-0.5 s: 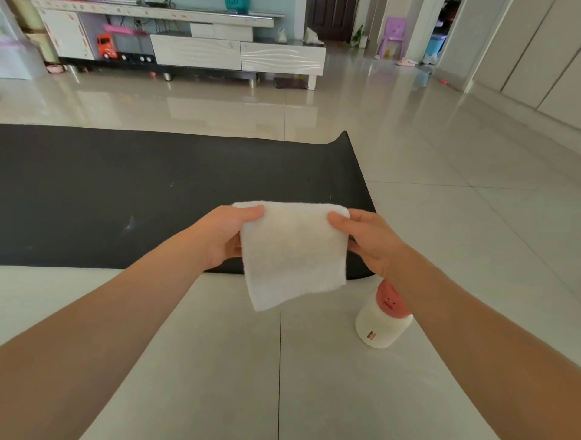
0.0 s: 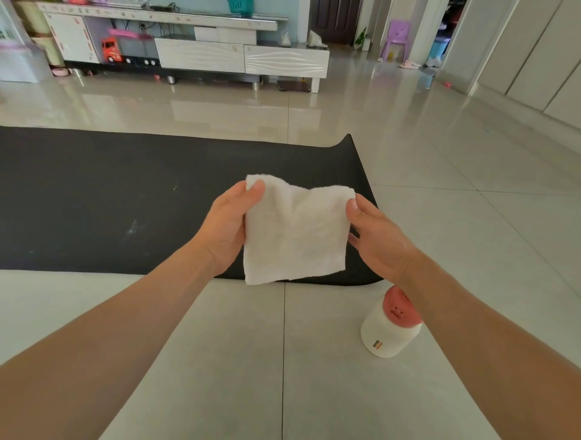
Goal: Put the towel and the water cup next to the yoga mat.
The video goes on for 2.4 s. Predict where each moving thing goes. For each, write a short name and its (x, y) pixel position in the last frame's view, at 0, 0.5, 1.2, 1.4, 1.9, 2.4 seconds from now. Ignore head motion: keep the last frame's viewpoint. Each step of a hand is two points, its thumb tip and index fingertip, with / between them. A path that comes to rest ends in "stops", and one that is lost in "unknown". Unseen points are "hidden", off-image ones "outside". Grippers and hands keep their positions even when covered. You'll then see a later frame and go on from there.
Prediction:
white towel: (297, 232) (303, 232) (307, 240) (302, 270) (327, 320) (334, 334)
left hand: (262, 182)/(277, 187) (267, 211)/(251, 186) (279, 215)/(278, 218) (281, 242)/(277, 239) (319, 315)/(311, 301) (325, 334)/(320, 317)
right hand: (344, 200)/(327, 195) (338, 217)/(347, 177) (331, 231)/(327, 232) (323, 278)/(317, 270) (327, 343)/(328, 349) (364, 363)/(363, 365)

